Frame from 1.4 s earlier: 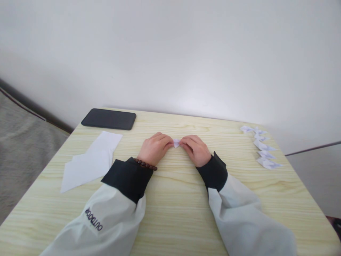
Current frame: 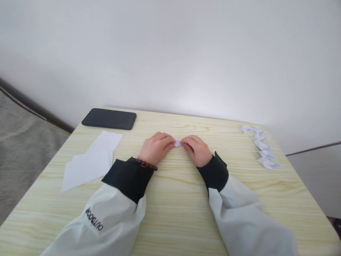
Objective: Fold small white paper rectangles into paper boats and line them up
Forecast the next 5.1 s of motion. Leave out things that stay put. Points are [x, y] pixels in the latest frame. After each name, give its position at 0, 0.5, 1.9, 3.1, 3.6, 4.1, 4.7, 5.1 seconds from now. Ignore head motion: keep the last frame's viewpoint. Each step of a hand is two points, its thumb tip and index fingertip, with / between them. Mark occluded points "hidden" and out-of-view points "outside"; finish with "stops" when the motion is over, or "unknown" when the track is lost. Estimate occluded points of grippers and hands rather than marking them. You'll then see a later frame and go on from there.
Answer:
right hand: [184, 143]/[180, 145] [185, 142]/[180, 143] [181, 144]/[180, 145] [180, 148]/[179, 146] stops

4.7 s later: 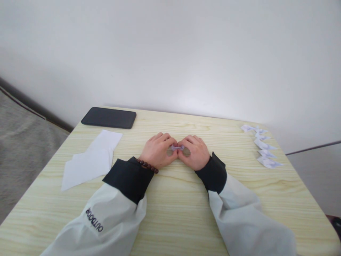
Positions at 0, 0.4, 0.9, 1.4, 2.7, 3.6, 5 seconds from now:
folded white paper boat: [177, 148] [178, 146] [178, 142] [177, 143] [176, 141] stops
left hand: [176, 150]/[175, 148] [176, 148]/[177, 146] [170, 142]/[171, 143] [171, 145]/[173, 145] [171, 145]/[175, 142] [168, 142]/[172, 136] [170, 139]/[171, 138]
right hand: [178, 150]/[178, 148] [179, 148]/[179, 146] [179, 145]/[182, 143] [182, 143]/[180, 145] [180, 143]/[178, 142] [184, 141]/[182, 139] [185, 141]/[180, 139]

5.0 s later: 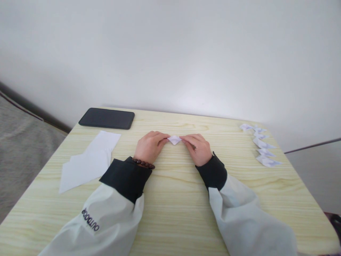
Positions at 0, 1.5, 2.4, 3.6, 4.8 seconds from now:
folded white paper boat: [174, 140] [177, 138] [181, 136] [248, 132] [255, 135]
left hand: [168, 139]/[169, 138] [166, 140]/[168, 141] [176, 146]/[174, 131] [191, 147]/[187, 135] [179, 150]/[175, 135]
right hand: [184, 140]/[178, 139] [184, 139]/[182, 139] [187, 135]/[185, 135] [255, 132]/[254, 132] [185, 143]/[183, 137]

